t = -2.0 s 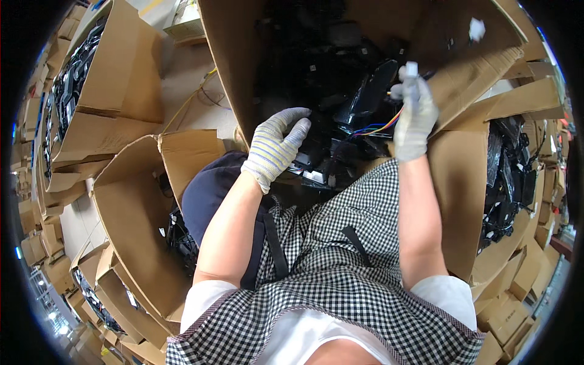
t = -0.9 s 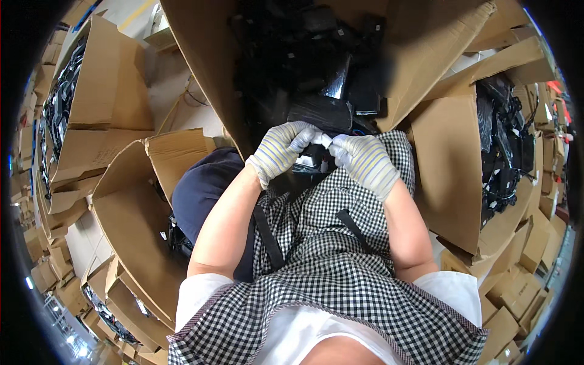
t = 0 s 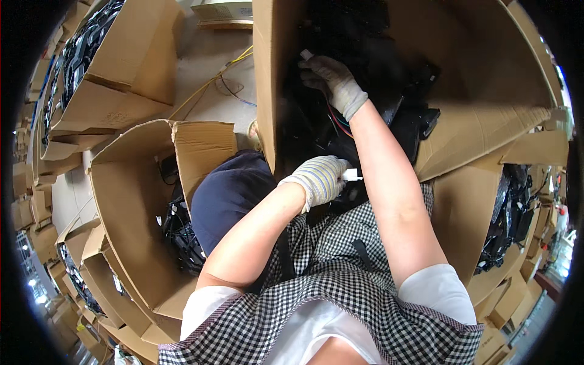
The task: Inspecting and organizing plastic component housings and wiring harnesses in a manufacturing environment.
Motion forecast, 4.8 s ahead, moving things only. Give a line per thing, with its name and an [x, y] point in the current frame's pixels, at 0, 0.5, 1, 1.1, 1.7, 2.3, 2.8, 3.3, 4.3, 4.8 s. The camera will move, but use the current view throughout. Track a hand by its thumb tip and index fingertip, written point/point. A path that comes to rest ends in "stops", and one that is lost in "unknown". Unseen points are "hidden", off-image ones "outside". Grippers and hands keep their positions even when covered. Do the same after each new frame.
multicolored wire lead with white plug: [308, 57] [388, 106] [369, 156] [388, 146] [362, 182] [347, 145] [427, 78] [411, 131] [353, 185] [350, 212]
bunch of black display housings with white connectors: [342, 155] [354, 147] [373, 137] [367, 132] [373, 138] [331, 168] [348, 146] [367, 147] [373, 140] [377, 141]
left hand: [338, 183]/[345, 173] [345, 133]/[340, 118] [343, 126]/[344, 115] [349, 153]/[355, 136] [340, 182]/[347, 164] [341, 223]/[359, 218] [365, 183]/[366, 179] [358, 175]/[355, 173] [344, 143]/[349, 122] [365, 211]/[385, 195]
right hand: [313, 61]/[304, 58] [394, 115]/[393, 113] [374, 165]/[368, 163] [395, 154]/[381, 161] [371, 179]/[364, 194] [314, 90]/[312, 84] [423, 81]/[415, 77] [406, 136]/[402, 134] [347, 151]/[348, 148] [339, 173]/[340, 160]

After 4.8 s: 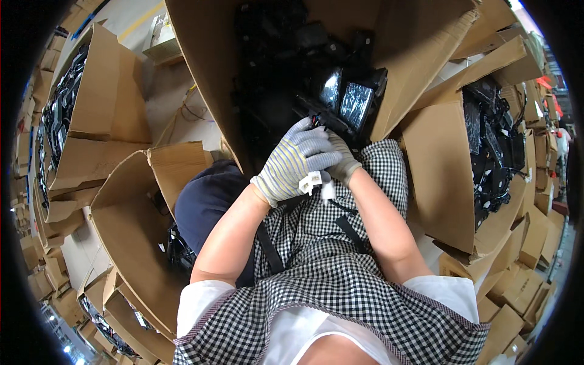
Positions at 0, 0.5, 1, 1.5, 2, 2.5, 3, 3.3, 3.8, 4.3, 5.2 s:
multicolored wire lead with white plug: [328, 191] [332, 134] [331, 151] [329, 165] [309, 169] [317, 209] [305, 189] [295, 179] [316, 166] [314, 157] [328, 126]
bunch of black display housings with white connectors: [324, 112] [326, 114] [331, 118] [324, 124] [327, 122] [352, 121] [155, 227] [178, 252] stops
left hand: [329, 179]/[342, 158] [320, 141]/[319, 140] [321, 152]/[321, 148] [308, 172]/[306, 160] [309, 166]/[308, 160] [200, 106]/[239, 77] [113, 265]/[110, 252] [178, 225]/[162, 215] [283, 166]/[267, 161] [275, 166]/[268, 166] [275, 131]/[271, 107]
right hand: [307, 155]/[306, 144] [335, 143]/[331, 138] [343, 153]/[340, 166] [332, 164]/[330, 176] [310, 167]/[312, 176] [325, 207]/[322, 214] [310, 191]/[312, 195] [300, 182]/[302, 182] [290, 181]/[283, 167] [317, 161]/[319, 159] [334, 131]/[326, 131]

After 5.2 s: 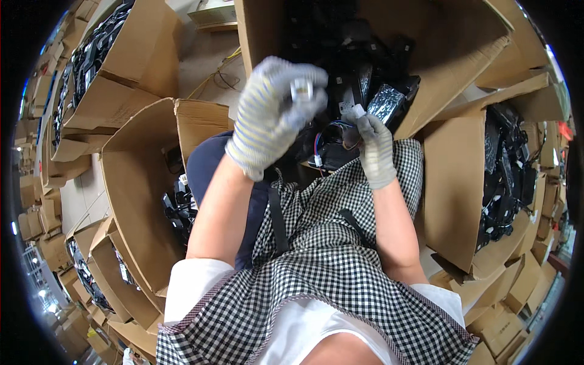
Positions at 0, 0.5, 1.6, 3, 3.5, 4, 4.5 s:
multicolored wire lead with white plug: [357, 112] [315, 166] [314, 170] [366, 123] [322, 164] [347, 154] [341, 160]
bunch of black display housings with white connectors: [306, 123] [294, 129] [289, 115] [298, 89] [330, 107] [337, 115] [339, 116]
left hand: [315, 94]/[317, 72] [301, 175]/[303, 160] [301, 175]/[308, 160] [331, 131]/[334, 105] [331, 130]/[334, 115] [335, 158]/[337, 146] [336, 163]/[336, 158]
right hand: [362, 118]/[353, 117] [322, 168]/[317, 182] [321, 167]/[318, 183] [317, 138]/[315, 131] [327, 155]/[330, 149] [350, 152]/[345, 165] [343, 159]/[340, 172]

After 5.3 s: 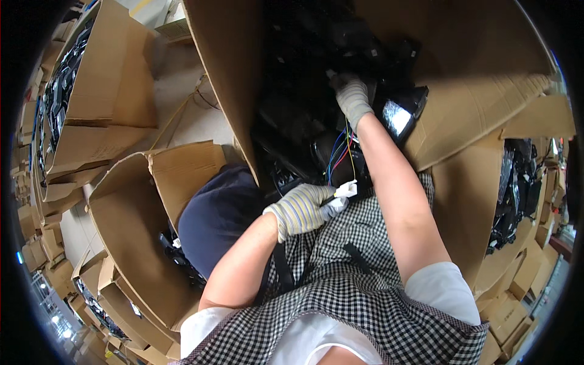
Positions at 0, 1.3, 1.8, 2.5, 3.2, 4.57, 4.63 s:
multicolored wire lead with white plug: [332, 75] [354, 159] [361, 167] [318, 169] [363, 173] [356, 138] [339, 161]
bunch of black display housings with white connectors: [315, 153] [329, 139] [324, 163] [319, 144] [334, 156] [326, 148] [326, 146]
left hand: [341, 206]/[341, 198] [321, 166]/[316, 174] [305, 147]/[307, 143] [304, 145]/[308, 136] [340, 172]/[341, 162] [322, 159]/[325, 158] [315, 151]/[320, 147]
right hand: [328, 74]/[334, 77] [350, 173]/[354, 169] [369, 142]/[378, 136] [320, 181]/[319, 173] [368, 180]/[360, 183] [361, 142]/[358, 145] [343, 167]/[342, 169]

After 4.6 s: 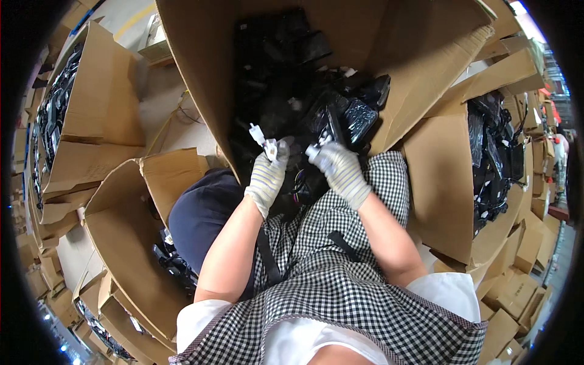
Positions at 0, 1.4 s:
multicolored wire lead with white plug: [312, 151] [317, 191]
bunch of black display housings with white connectors: [297, 137] [318, 154]
left hand: [287, 142]/[292, 140] [302, 191]/[300, 183]
right hand: [316, 156]/[317, 158] [320, 193]/[323, 199]

